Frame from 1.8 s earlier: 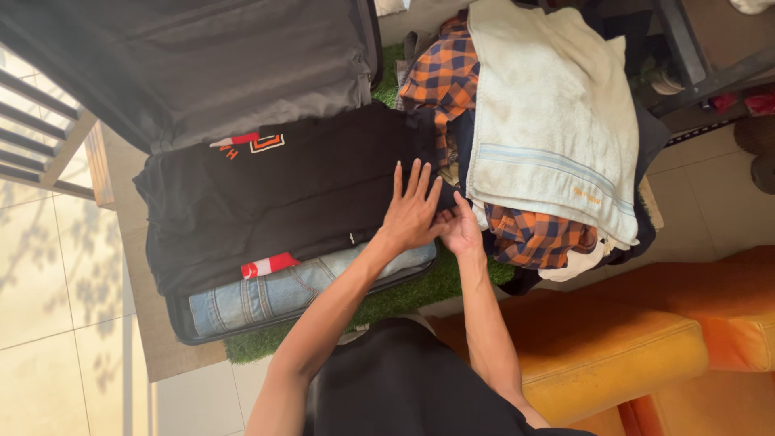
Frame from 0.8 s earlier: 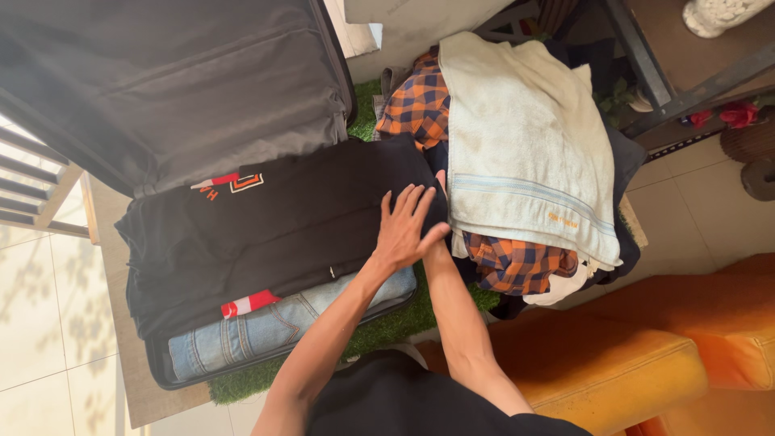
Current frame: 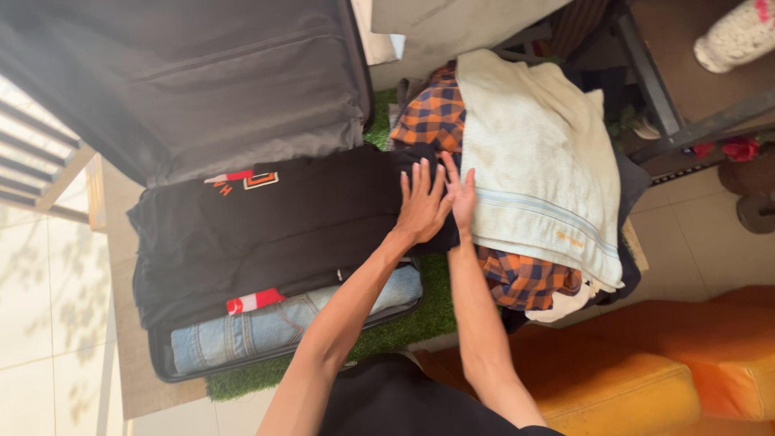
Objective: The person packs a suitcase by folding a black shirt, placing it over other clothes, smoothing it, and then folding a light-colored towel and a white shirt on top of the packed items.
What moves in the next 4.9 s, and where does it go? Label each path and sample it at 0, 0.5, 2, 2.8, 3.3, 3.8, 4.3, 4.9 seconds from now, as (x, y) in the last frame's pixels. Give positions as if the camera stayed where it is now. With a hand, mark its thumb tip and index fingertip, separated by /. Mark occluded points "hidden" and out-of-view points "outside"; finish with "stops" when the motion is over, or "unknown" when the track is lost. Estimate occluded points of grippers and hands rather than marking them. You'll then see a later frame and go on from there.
black T-shirt with orange print: (286, 230) (271, 238) (260, 249) (232, 256) (240, 252) (239, 248) (240, 244) (250, 240)
left hand: (449, 195)/(434, 165) (284, 192)/(281, 176) (106, 242)/(113, 228) (129, 319)/(119, 312) (131, 330)/(147, 319) (141, 319)/(150, 307) (128, 247)/(120, 237) (133, 260)/(128, 235)
right hand: (476, 170)/(445, 152) (408, 168)/(411, 155) (187, 289)/(185, 268) (199, 295)/(188, 286) (224, 311)/(212, 305) (222, 297)/(216, 290) (192, 225)/(185, 204) (224, 238)/(208, 220)

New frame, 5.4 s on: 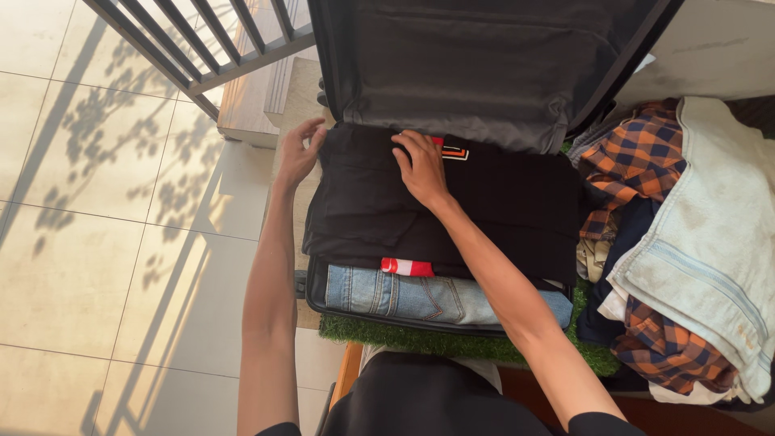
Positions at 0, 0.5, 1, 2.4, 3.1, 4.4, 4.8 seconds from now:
black T-shirt with orange print: (443, 206) (436, 209) (436, 216) (443, 213) (466, 210) (478, 210) (488, 213)
left hand: (325, 129)/(324, 120) (310, 133)/(313, 137) (298, 173)/(297, 159) (384, 215)/(370, 185) (417, 226)/(392, 200) (640, 274)/(647, 242) (659, 281)/(670, 244)
right hand: (394, 150)/(393, 137) (392, 137)/(394, 137) (310, 144)/(314, 142) (397, 222)/(402, 187) (594, 277)/(589, 267) (642, 272)/(632, 260) (645, 258)/(638, 230)

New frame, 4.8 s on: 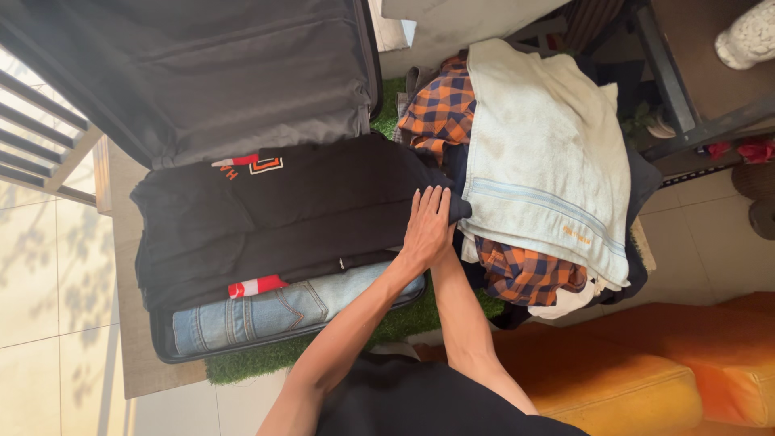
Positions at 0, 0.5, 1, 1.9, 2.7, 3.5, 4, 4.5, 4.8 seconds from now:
black T-shirt with orange print: (293, 216) (299, 212) (294, 214) (272, 217) (269, 216) (260, 224) (263, 224) (260, 222) (258, 221)
left hand: (452, 220)/(445, 185) (434, 172)/(416, 141) (428, 185)/(419, 158) (255, 280)/(253, 268) (192, 295)/(191, 285) (171, 310)/(171, 311) (189, 315)/(187, 307) (142, 316)/(146, 309) (131, 333)/(135, 326)
right hand: (455, 202)/(441, 181) (452, 164)/(422, 148) (462, 162)/(427, 147) (423, 228)/(422, 236) (414, 234)/(416, 224) (418, 229)/(419, 231) (413, 253)/(415, 244) (399, 252)/(399, 247) (407, 244)/(403, 241)

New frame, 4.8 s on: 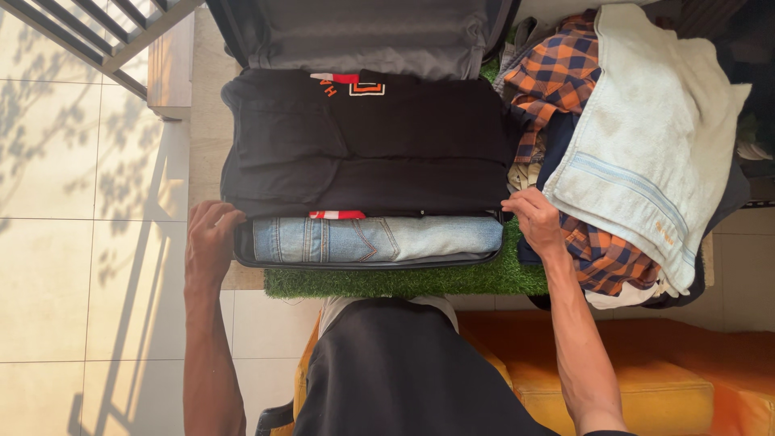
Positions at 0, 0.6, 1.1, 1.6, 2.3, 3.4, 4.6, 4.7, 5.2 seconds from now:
black T-shirt with orange print: (368, 145) (370, 147) (377, 146) (376, 145) (375, 146) (368, 145) (385, 141) stops
left hand: (235, 224)/(240, 218) (247, 139)/(244, 133) (285, 88)/(284, 82) (268, 63)/(269, 59) (277, 80)/(275, 71) (517, 172)/(520, 167) (533, 185)/(541, 161) (542, 180)/(544, 157) (553, 200)/(559, 167)
right hand: (507, 206)/(505, 202) (519, 113)/(519, 109) (490, 96)/(495, 90) (502, 75)/(504, 74) (507, 99)/(510, 94) (516, 201)/(511, 202) (558, 188)/(547, 180) (566, 186)/(549, 175) (541, 162)/(530, 142)

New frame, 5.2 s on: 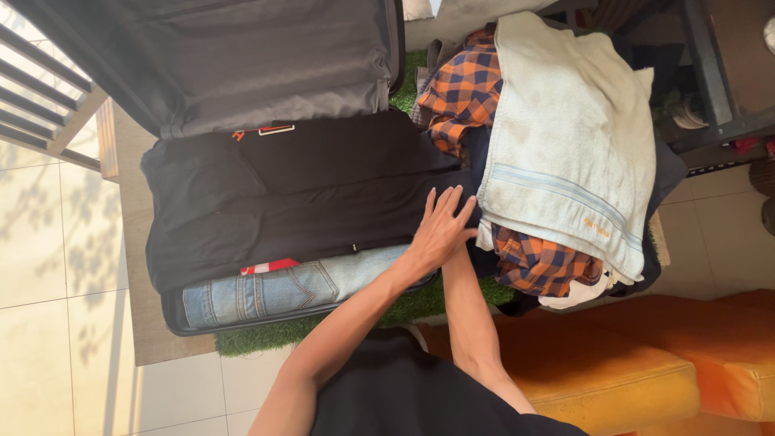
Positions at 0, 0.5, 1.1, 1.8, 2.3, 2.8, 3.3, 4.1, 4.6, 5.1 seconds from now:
black T-shirt with orange print: (305, 194) (307, 193) (310, 197) (310, 202) (286, 203) stops
left hand: (472, 228)/(469, 196) (441, 231)/(439, 226) (461, 175)/(444, 141) (465, 145)/(446, 121) (388, 155)/(381, 146) (388, 158)/(379, 129) (397, 168)/(380, 125) (401, 187)/(384, 156) (438, 232)/(412, 209) (411, 221)/(406, 218)
right hand: (463, 186)/(449, 169) (470, 174)/(448, 155) (487, 171)/(453, 146) (493, 161)/(449, 135) (403, 190)/(402, 160) (400, 233)/(399, 221) (411, 238)/(401, 230) (410, 187)/(425, 184) (416, 187)/(424, 189) (412, 135)/(414, 151)

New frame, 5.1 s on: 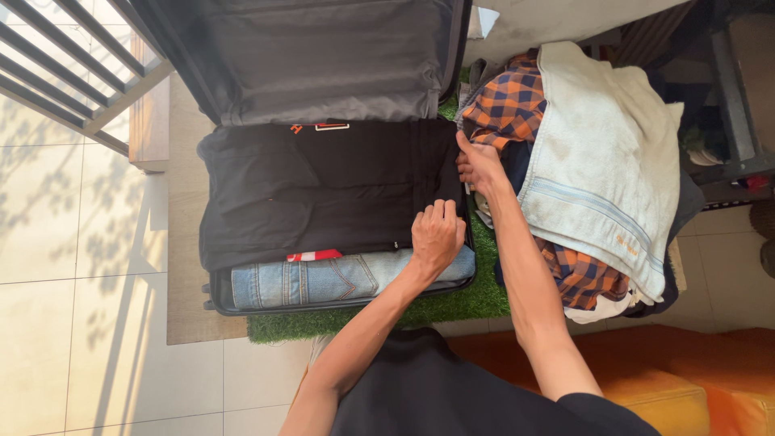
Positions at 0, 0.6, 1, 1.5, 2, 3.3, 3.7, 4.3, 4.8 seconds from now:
black T-shirt with orange print: (333, 189) (312, 190) (309, 191) (304, 192) (306, 192) (293, 194) (277, 195) stops
left hand: (455, 218)/(450, 214) (421, 220)/(413, 218) (387, 227)/(389, 223) (375, 235)/(358, 218) (384, 247)/(393, 230) (384, 227)/(373, 228) (335, 229)/(337, 234) (325, 241)/(294, 233) (362, 235)/(335, 231)
right hand: (458, 137)/(457, 153) (415, 113)/(419, 107) (372, 123)/(375, 112) (351, 136)/(362, 119) (401, 124)/(409, 115) (365, 123)/(374, 129) (321, 125)/(330, 128) (298, 138)/(307, 141) (341, 129)/(352, 142)

